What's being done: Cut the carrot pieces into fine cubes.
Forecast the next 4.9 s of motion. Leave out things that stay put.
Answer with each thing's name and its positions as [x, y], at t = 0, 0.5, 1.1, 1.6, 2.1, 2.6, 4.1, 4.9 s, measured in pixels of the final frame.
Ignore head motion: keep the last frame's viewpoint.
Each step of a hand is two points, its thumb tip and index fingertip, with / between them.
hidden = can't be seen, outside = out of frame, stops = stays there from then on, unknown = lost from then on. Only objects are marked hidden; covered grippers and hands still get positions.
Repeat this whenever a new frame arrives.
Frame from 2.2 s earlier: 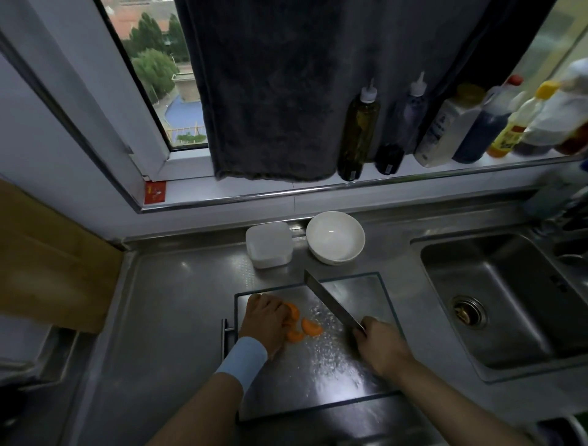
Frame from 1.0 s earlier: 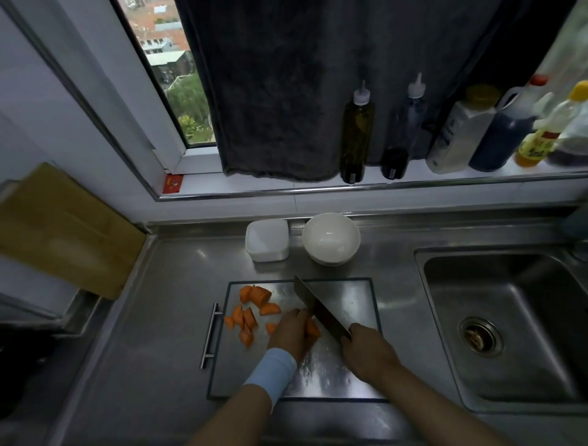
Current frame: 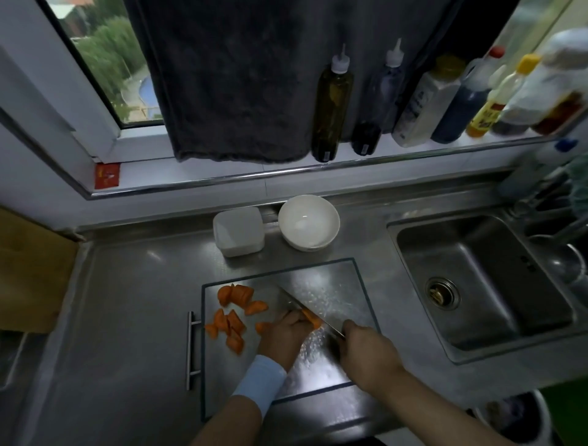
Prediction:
kitchen cleaver: [318, 318] [319, 326] [317, 317] [308, 310] [314, 316] [309, 312] [305, 312] [324, 299]
orange carrot pieces: [311, 320] [309, 320] [312, 323] [310, 325] [311, 325] [311, 323] [312, 333] [310, 320]
left hand: [308, 337]/[316, 328] [305, 346]/[317, 328] [309, 327]/[313, 325] [306, 331]/[312, 327] [304, 335]/[311, 329] [305, 332]/[312, 326] [307, 332]/[313, 332] [315, 327]/[310, 308]
right hand: [337, 335]/[345, 341] [352, 353]/[347, 346] [346, 347]/[343, 338] [330, 335]/[330, 336] [342, 334]/[338, 337] [351, 348]/[336, 333] [332, 338]/[324, 329] [346, 316]/[345, 320]

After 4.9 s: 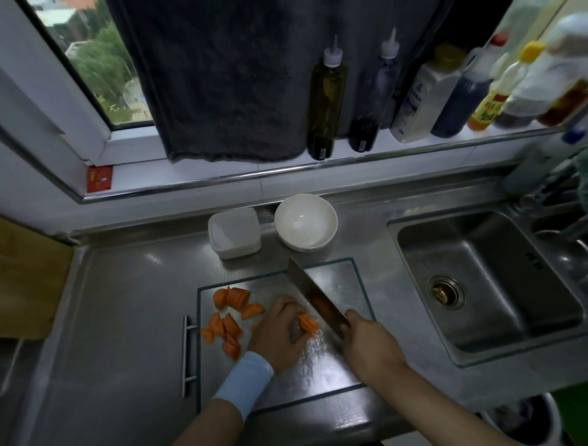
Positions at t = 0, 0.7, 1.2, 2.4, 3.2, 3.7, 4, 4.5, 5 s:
kitchen cleaver: [321, 302] [315, 313] [313, 312] [295, 297] [312, 332] [291, 303] [298, 309] [305, 321] [304, 322]
left hand: [312, 330]/[307, 312] [310, 327]/[307, 318] [305, 328]/[310, 324] [305, 325]/[309, 323] [303, 334]/[309, 329] [302, 334]/[308, 330] stops
right hand: [344, 320]/[343, 324] [341, 331]/[340, 332] [345, 338]/[337, 334] [320, 324]/[317, 324] [344, 360]/[333, 346] [316, 325]/[312, 324] [324, 337]/[319, 333] [340, 355]/[332, 344] [338, 355]/[328, 342]

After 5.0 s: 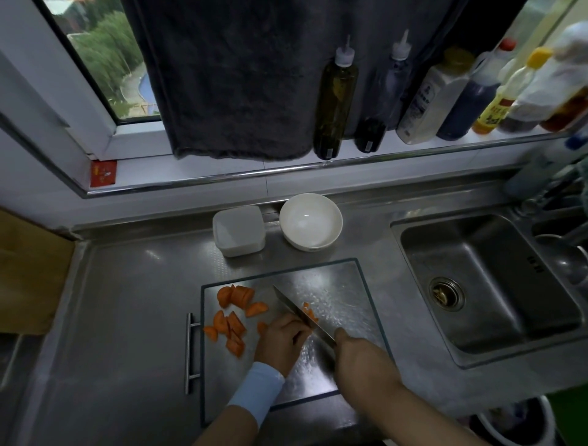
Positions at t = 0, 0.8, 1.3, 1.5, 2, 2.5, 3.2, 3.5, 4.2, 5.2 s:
kitchen cleaver: [310, 322] [315, 324] [310, 324] [314, 327] [298, 312] [310, 323] [305, 326] [305, 326] [315, 321] [316, 322]
orange carrot pieces: [310, 315] [309, 313] [310, 313] [309, 314] [310, 312] [309, 315] [308, 316] [309, 315] hidden [329, 296]
left hand: [307, 336]/[311, 333] [305, 335]/[311, 330] [301, 331]/[307, 330] [301, 336]/[307, 335] [303, 332]/[307, 331] [304, 331]/[307, 330] [296, 335]/[301, 333] [296, 335]/[302, 335] [299, 325]/[305, 325] [270, 338]/[276, 328]
right hand: [344, 354]/[334, 342] [341, 351]/[339, 353] [339, 351]/[336, 346] [344, 355]/[338, 350] [323, 336]/[317, 330] [335, 346]/[333, 346] [337, 357]/[330, 347] [331, 354]/[324, 338] [337, 340]/[335, 344] [342, 339]/[339, 340]

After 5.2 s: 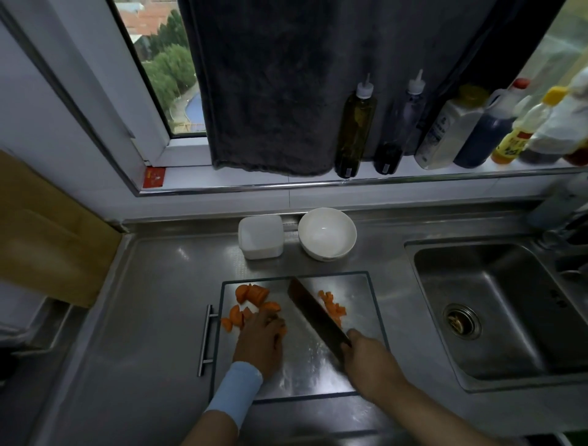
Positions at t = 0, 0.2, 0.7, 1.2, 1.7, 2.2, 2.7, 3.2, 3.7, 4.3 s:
kitchen cleaver: [322, 323] [331, 331] [325, 309] [322, 304] [323, 308] [324, 312] [323, 312] [323, 313] [321, 310] [321, 322]
half-round carrot piece: [281, 329] [286, 329] [307, 330] [307, 330] [306, 330] [316, 332] [314, 322] stops
half-round carrot piece: [271, 307] [271, 307] [274, 307] [278, 318] [263, 318] stops
left hand: [279, 335]/[285, 326] [285, 329]/[288, 324] [272, 312]/[279, 305] [271, 309]/[274, 308] [304, 323]/[291, 329] [317, 333]/[316, 327] [315, 327]/[317, 322] [317, 333]/[319, 331] [314, 342]/[317, 333] [314, 333]/[318, 326]
right hand: [344, 341]/[342, 342] [352, 351]/[351, 356] [346, 324]/[344, 322] [342, 323]/[339, 322] [344, 326]/[342, 324] [347, 328]/[345, 327] [346, 332]/[342, 326] [345, 334]/[341, 329] [344, 333]/[339, 323] [349, 348]/[340, 337]

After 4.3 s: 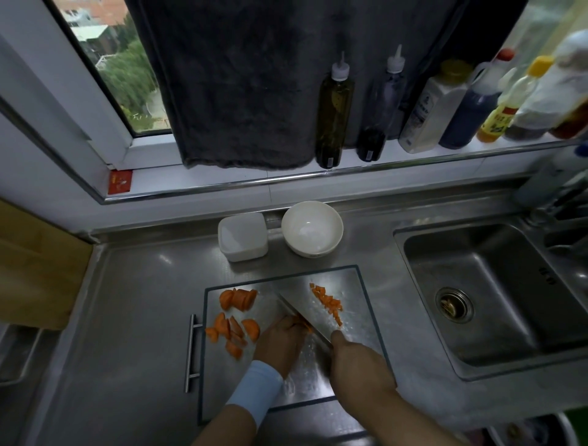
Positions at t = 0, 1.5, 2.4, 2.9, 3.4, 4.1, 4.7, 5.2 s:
kitchen cleaver: [310, 326] [300, 311] [309, 326] [296, 312] [301, 313] [306, 315] [320, 306] [314, 311]
left hand: [305, 336]/[308, 328] [304, 343]/[309, 335] [300, 343]/[307, 333] [302, 348]/[308, 337] [303, 349]/[307, 337] [304, 330]/[307, 328] [305, 325]/[314, 317] [281, 327]/[287, 321]
right hand: [341, 352]/[330, 340] [323, 337]/[319, 334] [338, 354]/[331, 345] [318, 341]/[314, 331] [321, 342]/[319, 336] [328, 331]/[327, 331] [342, 322]/[341, 323] [338, 327]/[337, 328]

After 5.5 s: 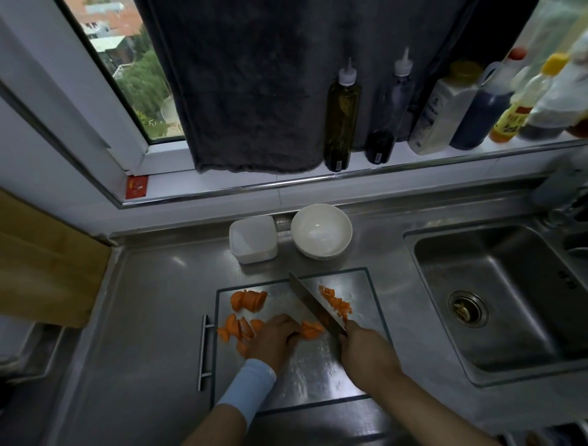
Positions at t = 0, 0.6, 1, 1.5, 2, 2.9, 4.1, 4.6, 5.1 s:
kitchen cleaver: [320, 311] [326, 313] [320, 315] [317, 309] [319, 314] [318, 329] [316, 321] [306, 327] [315, 326]
right hand: [345, 331]/[343, 332] [348, 332]/[348, 333] [344, 334]/[342, 336] [347, 325]/[341, 315] [348, 333]/[343, 329] [344, 350]/[337, 340] [332, 344]/[332, 339] [334, 351]/[329, 341] [342, 355]/[335, 346]

